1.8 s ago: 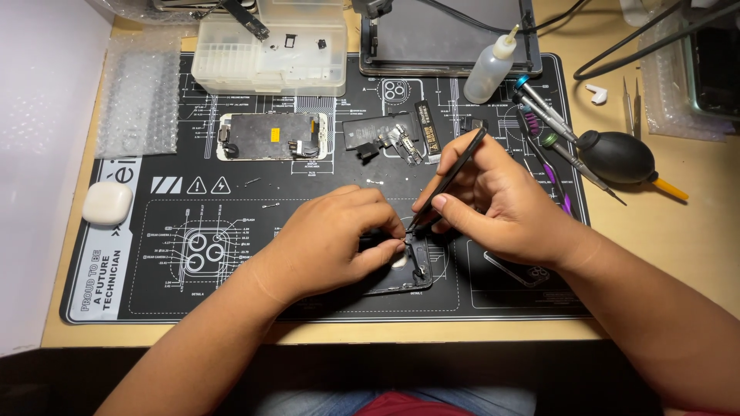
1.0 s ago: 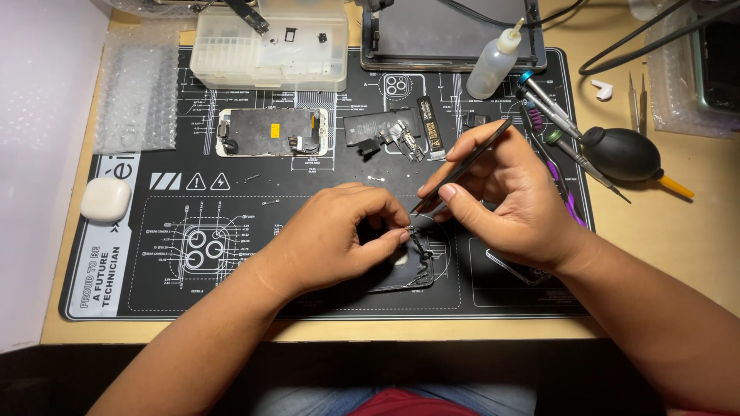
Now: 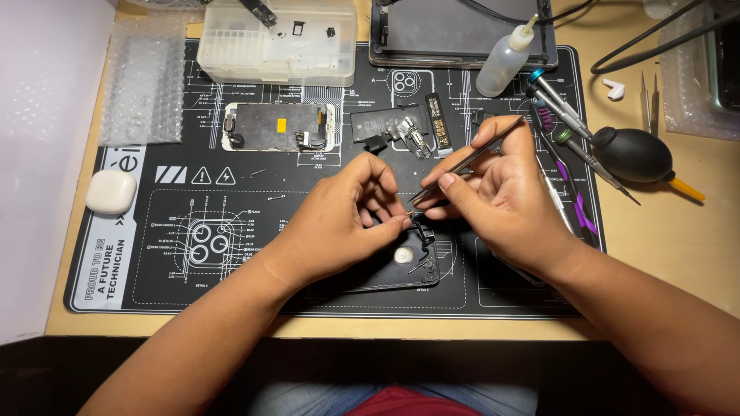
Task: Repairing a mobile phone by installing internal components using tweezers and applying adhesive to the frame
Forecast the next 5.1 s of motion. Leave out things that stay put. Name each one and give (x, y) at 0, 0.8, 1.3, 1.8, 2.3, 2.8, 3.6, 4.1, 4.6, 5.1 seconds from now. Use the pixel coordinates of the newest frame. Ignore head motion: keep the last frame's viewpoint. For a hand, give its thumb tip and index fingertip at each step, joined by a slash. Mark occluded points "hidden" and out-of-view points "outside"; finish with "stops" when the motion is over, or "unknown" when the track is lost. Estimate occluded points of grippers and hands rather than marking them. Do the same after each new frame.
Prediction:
black tweezers: (466, 161) (462, 170) (457, 171) (460, 170) (458, 173) (455, 174) (455, 173) (454, 174) (497, 143) (470, 173)
left hand: (407, 226)/(391, 195) (406, 226)/(392, 197) (405, 227)/(391, 195) (406, 228)/(392, 198) (404, 230)/(393, 197) (402, 230)/(392, 200) (403, 231)/(393, 201) (403, 231)/(393, 201) (406, 234)/(396, 205) (407, 236)/(398, 211)
right hand: (443, 181)/(477, 148) (437, 193)/(471, 160) (434, 196)/(465, 165) (438, 197)/(466, 163) (438, 199)/(463, 168) (436, 201)/(458, 171) (437, 199)/(459, 169) (436, 197)/(460, 167) (470, 167)/(506, 133) (452, 198)/(475, 167)

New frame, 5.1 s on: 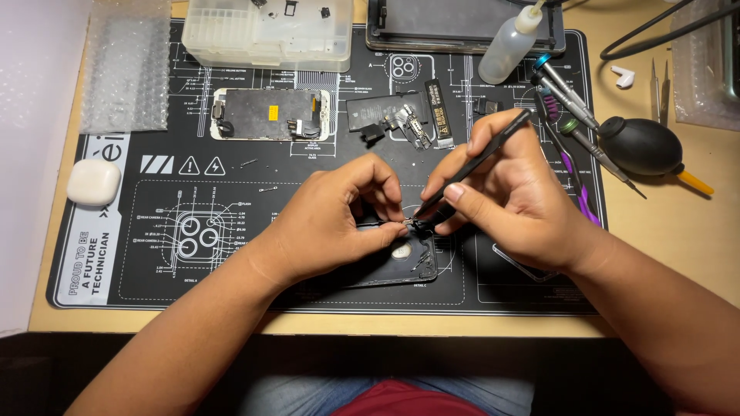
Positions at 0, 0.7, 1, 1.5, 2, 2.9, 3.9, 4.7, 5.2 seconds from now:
black tweezers: (472, 165) (458, 170) (460, 168) (457, 171) (456, 170) (455, 170) (454, 173) (502, 176) (549, 177)
right hand: (452, 192)/(477, 159) (438, 198)/(461, 166) (441, 197)/(463, 165) (439, 199)/(459, 166) (439, 197)/(459, 164) (439, 198)/(455, 166) (433, 201)/(458, 171) (515, 215)/(536, 205) (558, 212)/(580, 198)

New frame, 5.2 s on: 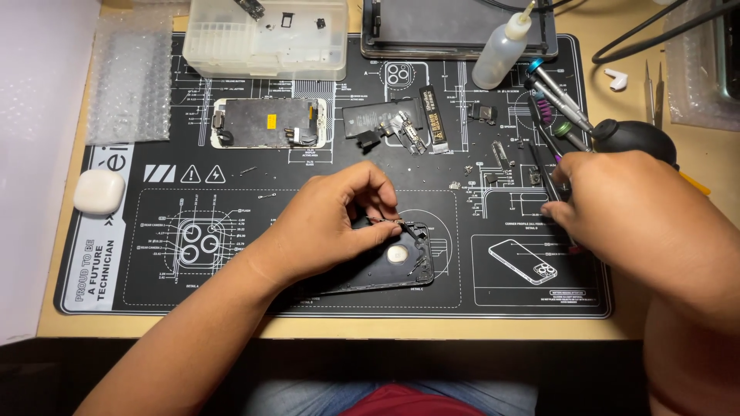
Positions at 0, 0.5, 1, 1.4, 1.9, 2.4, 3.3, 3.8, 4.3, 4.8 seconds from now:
black tweezers: (545, 179) (552, 155) (554, 166) hidden hidden hidden hidden hidden hidden hidden
translucent squeeze bottle: (501, 52) (501, 52) (501, 52) (501, 52) (509, 52) (456, 169) (436, 159) stops
right hand: (555, 214)/(576, 200) (559, 212)/(574, 185) (559, 201)/(589, 181) (520, 99)/(556, 39) (506, 72)/(530, 27) (446, 181)/(438, 153) (432, 174)/(418, 167) stops

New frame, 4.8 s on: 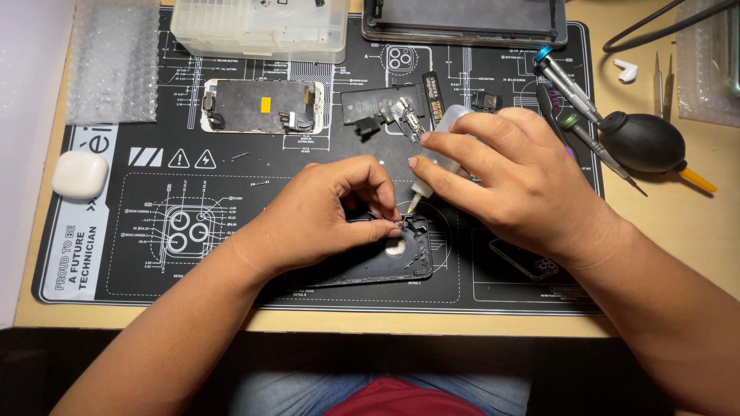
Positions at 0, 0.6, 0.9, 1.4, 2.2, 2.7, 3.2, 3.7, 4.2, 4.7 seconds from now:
translucent squeeze bottle: (442, 148) (442, 148) (441, 149) (442, 149) (562, 40) (524, 39) stops
black and purple toothbrush: (557, 133) (557, 133) (557, 133) (557, 133) (557, 133) (557, 133) (570, 158) (597, 112) (465, 228) (452, 235)
left hand: (400, 232)/(386, 212) (400, 230)/(387, 212) (401, 231)/(388, 213) (402, 231)/(387, 213) (399, 231)/(387, 211) (400, 234)/(387, 212) (399, 231)/(388, 210) (400, 233)/(386, 210) (399, 231)/(384, 206) (399, 231)/(375, 190)
right hand: (439, 168)/(420, 162) (439, 168)/(421, 160) (442, 168)/(420, 163) (443, 169)/(421, 163) (550, 57)/(579, 12) (523, 58)/outside (539, 123)/(565, 136) (590, 98)/(603, 104) (472, 243)/(486, 220) (455, 248)/(470, 228)

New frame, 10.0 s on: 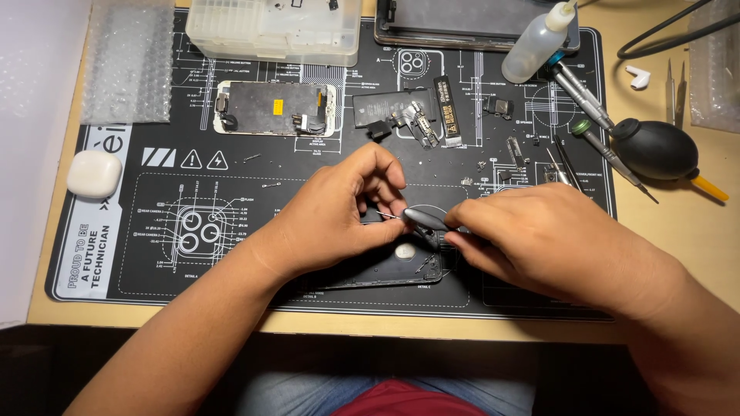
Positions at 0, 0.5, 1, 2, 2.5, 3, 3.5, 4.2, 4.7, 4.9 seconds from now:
right hand: (453, 242)/(463, 230) (454, 245)/(457, 232) (450, 246)/(457, 235) (454, 248)/(458, 233) (458, 251)/(463, 237) (454, 251)/(463, 240) (457, 247)/(470, 238) (467, 257)/(488, 249) (456, 248)/(470, 242) (468, 251)/(481, 243)

